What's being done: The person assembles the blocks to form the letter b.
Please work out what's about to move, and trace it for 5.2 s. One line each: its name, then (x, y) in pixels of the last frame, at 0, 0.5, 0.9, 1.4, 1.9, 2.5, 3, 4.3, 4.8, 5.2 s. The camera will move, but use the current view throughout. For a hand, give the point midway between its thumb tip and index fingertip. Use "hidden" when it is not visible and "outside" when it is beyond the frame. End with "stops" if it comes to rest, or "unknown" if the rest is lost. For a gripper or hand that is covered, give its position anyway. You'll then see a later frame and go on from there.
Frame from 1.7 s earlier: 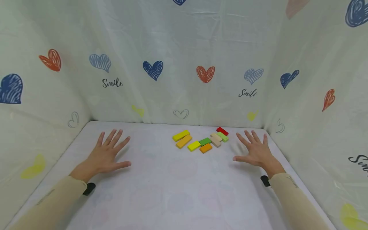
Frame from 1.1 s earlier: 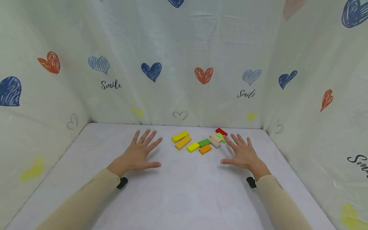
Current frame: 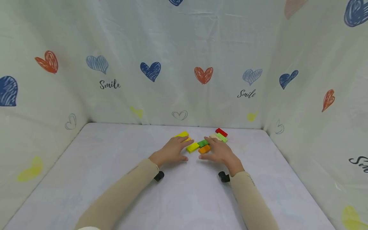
short yellow block: (193, 147) (194, 148) (194, 148) (194, 150) (193, 153) (185, 159) (178, 164) (172, 163) stops
short orange block: (205, 149) (205, 149) (204, 150) (203, 150) (204, 151) (201, 153) (195, 158) (182, 168) (179, 171) (178, 175)
left hand: (189, 151) (194, 151) (194, 152) (193, 155) (191, 158) (183, 164) (176, 168) (169, 165) stops
right hand: (200, 148) (201, 149) (201, 152) (201, 152) (201, 153) (197, 155) (192, 159) (179, 171) (177, 174) (176, 177)

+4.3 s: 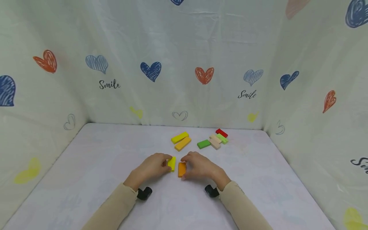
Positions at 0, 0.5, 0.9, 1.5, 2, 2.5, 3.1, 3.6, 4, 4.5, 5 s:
short orange block: (182, 169) (180, 172) (178, 176) (174, 176) (173, 176) (173, 176) (171, 178) stops
left hand: (169, 166) (168, 165) (168, 165) (167, 166) (168, 167) (168, 167) (168, 169) (167, 169) (168, 169) (171, 175) (170, 175)
right hand: (179, 172) (178, 175) (176, 178) (173, 177) (172, 178) (171, 178) (170, 180) (170, 180) (178, 168) (183, 157) (181, 145)

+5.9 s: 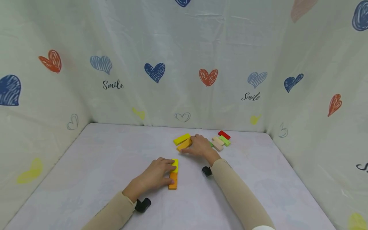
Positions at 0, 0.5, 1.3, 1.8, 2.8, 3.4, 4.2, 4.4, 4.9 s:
long light orange block: (184, 145) (184, 144) (182, 149) (178, 150) (175, 151) (174, 153) stops
right hand: (184, 146) (184, 146) (180, 150) (176, 151) (174, 152) (172, 153) (171, 155) (172, 153) (177, 142)

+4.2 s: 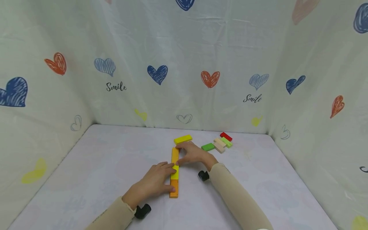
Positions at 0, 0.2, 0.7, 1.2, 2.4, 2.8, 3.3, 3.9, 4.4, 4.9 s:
right hand: (173, 156) (174, 154) (178, 143) (180, 144) (180, 147) (178, 146) (176, 144) (174, 140) stops

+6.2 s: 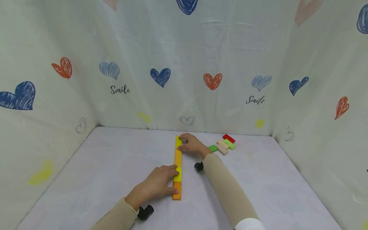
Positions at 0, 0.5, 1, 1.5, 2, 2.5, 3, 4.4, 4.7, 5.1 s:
dark green block: (213, 148) (213, 148) (213, 148) (213, 148) (213, 148) (213, 148) (211, 150) (208, 155) (206, 155) (206, 157)
right hand: (176, 144) (176, 144) (177, 143) (187, 144) (197, 148) (203, 150) (206, 151) (204, 156) stops

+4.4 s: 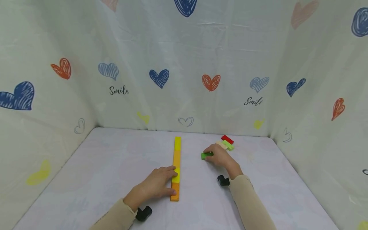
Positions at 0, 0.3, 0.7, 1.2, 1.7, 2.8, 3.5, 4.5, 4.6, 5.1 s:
dark green block: (206, 155) (204, 156) (204, 157) (198, 159) (193, 161) (189, 163) stops
right hand: (203, 157) (201, 158) (202, 159) (196, 161) (190, 163) (187, 165) stops

